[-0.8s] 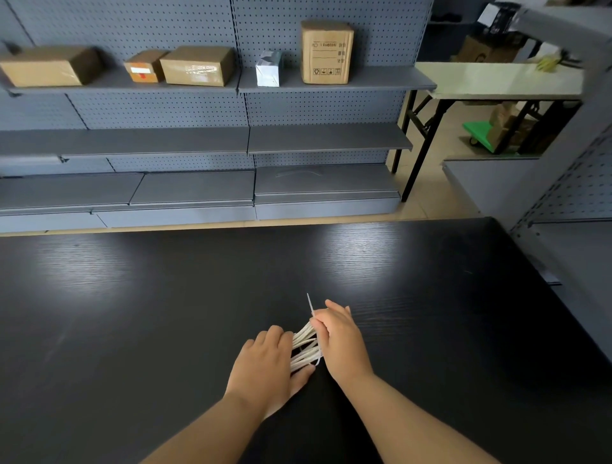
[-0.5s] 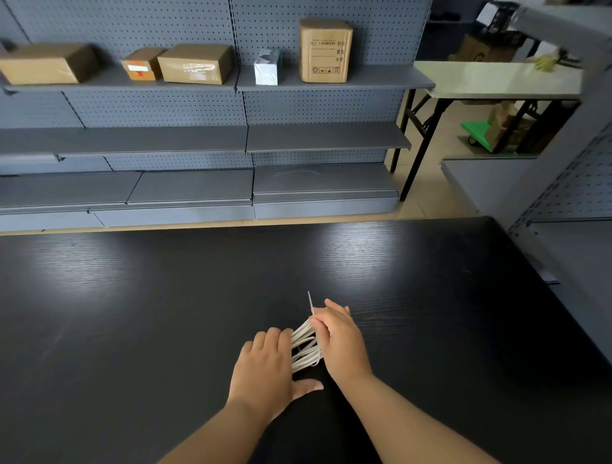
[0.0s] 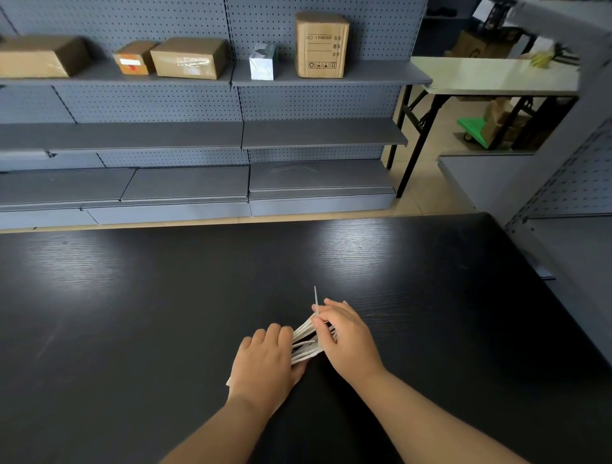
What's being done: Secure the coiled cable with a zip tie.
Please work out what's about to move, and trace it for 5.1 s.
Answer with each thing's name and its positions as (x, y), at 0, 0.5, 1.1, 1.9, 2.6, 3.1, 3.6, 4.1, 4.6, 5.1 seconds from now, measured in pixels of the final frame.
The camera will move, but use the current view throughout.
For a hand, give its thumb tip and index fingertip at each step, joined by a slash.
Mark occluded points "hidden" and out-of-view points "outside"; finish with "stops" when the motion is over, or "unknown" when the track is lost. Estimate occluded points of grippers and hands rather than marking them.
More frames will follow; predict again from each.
coiled white cable: (297, 345) (294, 343) (292, 345) (292, 347) (293, 345) (290, 347) (289, 342) stops
white zip tie: (318, 307) (310, 317) (307, 320) (306, 317) (305, 315) (302, 316) (295, 326) (291, 330) stops
left hand: (301, 387)/(285, 362) (304, 353)/(296, 326) (273, 325)/(275, 341) (281, 311)/(281, 323) (279, 313)/(276, 322) (279, 318)/(282, 310) (276, 312)/(282, 306) (279, 312)/(284, 316) stops
right hand: (316, 317)/(310, 316) (311, 324)/(304, 324) (309, 325)/(302, 321) (308, 320)/(303, 319) (306, 320)/(303, 321) (301, 316)/(300, 320) (295, 324)/(298, 342) (295, 337)/(305, 341) (293, 337)/(293, 336) (296, 339)/(296, 338)

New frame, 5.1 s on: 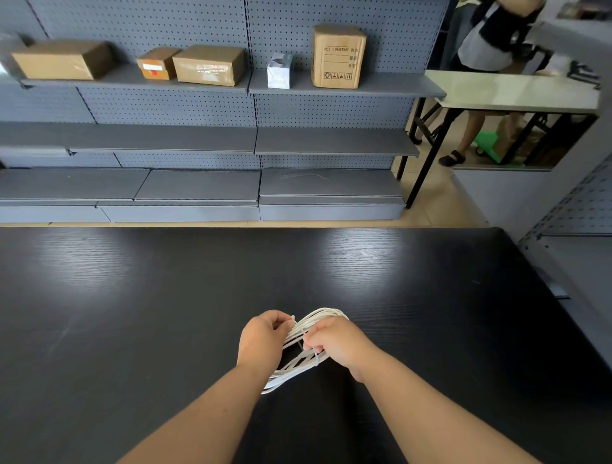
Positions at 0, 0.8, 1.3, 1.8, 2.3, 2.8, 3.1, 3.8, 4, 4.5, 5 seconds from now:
coiled white cable: (294, 350) (293, 351) (293, 352) (294, 351) (295, 352) (294, 352) (295, 351) (300, 350) (300, 350) (304, 347) (268, 335)
white zip tie: (301, 337) (301, 338) (301, 338) (301, 339) (302, 339) (302, 337) (303, 331) (305, 337) (305, 339) (305, 322) (269, 304)
left hand: (290, 319)/(295, 321) (290, 319)/(296, 323) (291, 317)/(295, 323) (291, 318)/(297, 323) (292, 317)/(298, 323) (294, 321)/(302, 327) (310, 360)/(310, 336) (305, 359)/(306, 325) (305, 358)/(306, 326) (298, 347)/(306, 333) (248, 346)/(255, 308)
right hand: (305, 345)/(305, 344) (306, 344)/(306, 343) (310, 343)/(309, 345) (307, 342)/(309, 343) (307, 343)/(307, 343) (307, 334)/(304, 343) (303, 327)/(300, 343) (295, 314)/(303, 331) (294, 318)/(297, 327) (308, 276)/(303, 286) (300, 345)/(290, 301)

